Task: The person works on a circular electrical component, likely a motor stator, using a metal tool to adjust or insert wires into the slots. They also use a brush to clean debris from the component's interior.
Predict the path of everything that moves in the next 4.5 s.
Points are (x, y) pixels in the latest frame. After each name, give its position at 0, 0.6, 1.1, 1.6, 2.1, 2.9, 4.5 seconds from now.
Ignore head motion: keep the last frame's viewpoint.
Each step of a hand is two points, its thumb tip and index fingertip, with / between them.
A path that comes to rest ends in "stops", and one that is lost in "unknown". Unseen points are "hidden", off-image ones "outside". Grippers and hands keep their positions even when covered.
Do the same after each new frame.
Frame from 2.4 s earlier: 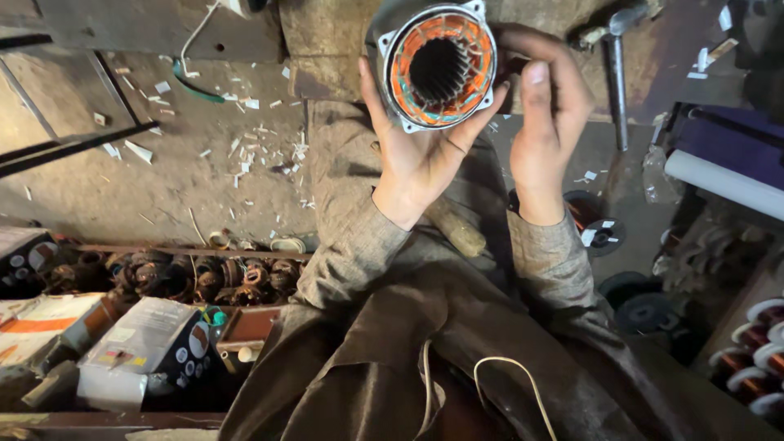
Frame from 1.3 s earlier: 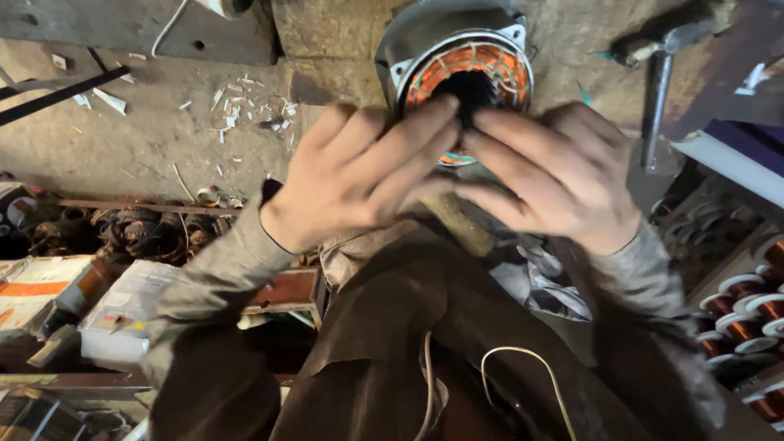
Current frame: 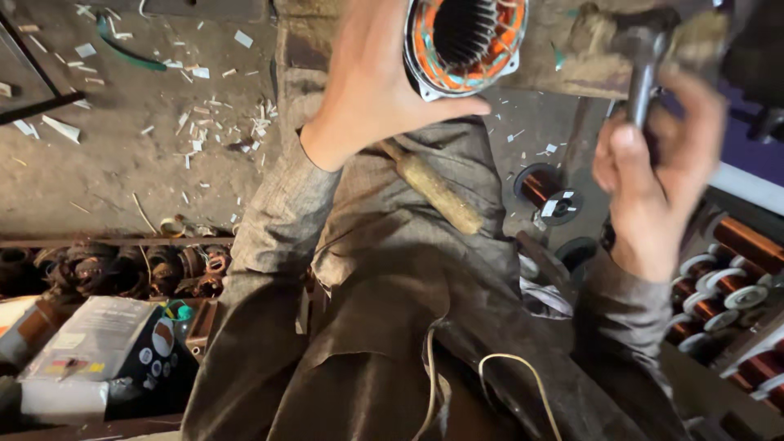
motor stator with copper windings: (463, 34) (457, 8) (459, 10) (452, 25) (454, 14) (452, 21) (468, 15)
metal hammer with wrapped head: (642, 76) (539, 40) (549, 66) (512, 91) (543, 83) (521, 76) (702, 46)
left hand: (468, 110)/outside (479, 70)/outside (481, 70)/outside (488, 72)/outside (488, 67)/outside (482, 89)/outside (460, 116)/outside
right hand: (625, 131)/(651, 100) (547, 85)/(550, 26) (549, 103)/(567, 53) (527, 126)/(535, 85) (540, 133)/(562, 87) (533, 123)/(550, 61) (586, 126)/(577, 102)

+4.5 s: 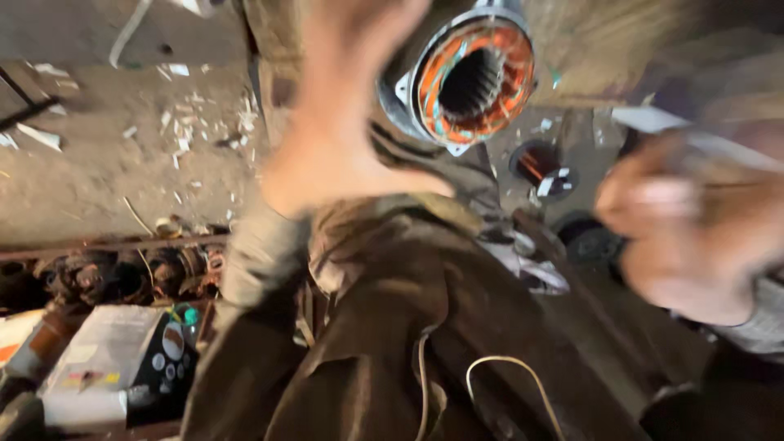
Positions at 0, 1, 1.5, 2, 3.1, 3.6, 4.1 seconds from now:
motor stator with copper windings: (466, 78) (477, 65) (483, 58) (489, 50) (517, 59) (526, 49) (533, 74)
metal hammer with wrapped head: (710, 141) (595, 116) (671, 97) (691, 108) (600, 107) (637, 109) hidden
left hand: (459, 168)/outside (470, 126)/outside unknown
right hand: (589, 201)/(580, 171) (575, 192)/(566, 133) (615, 167)/(621, 121) (689, 185)/(687, 192) (626, 169)/(621, 111) (641, 151)/(622, 92) (731, 105)/outside

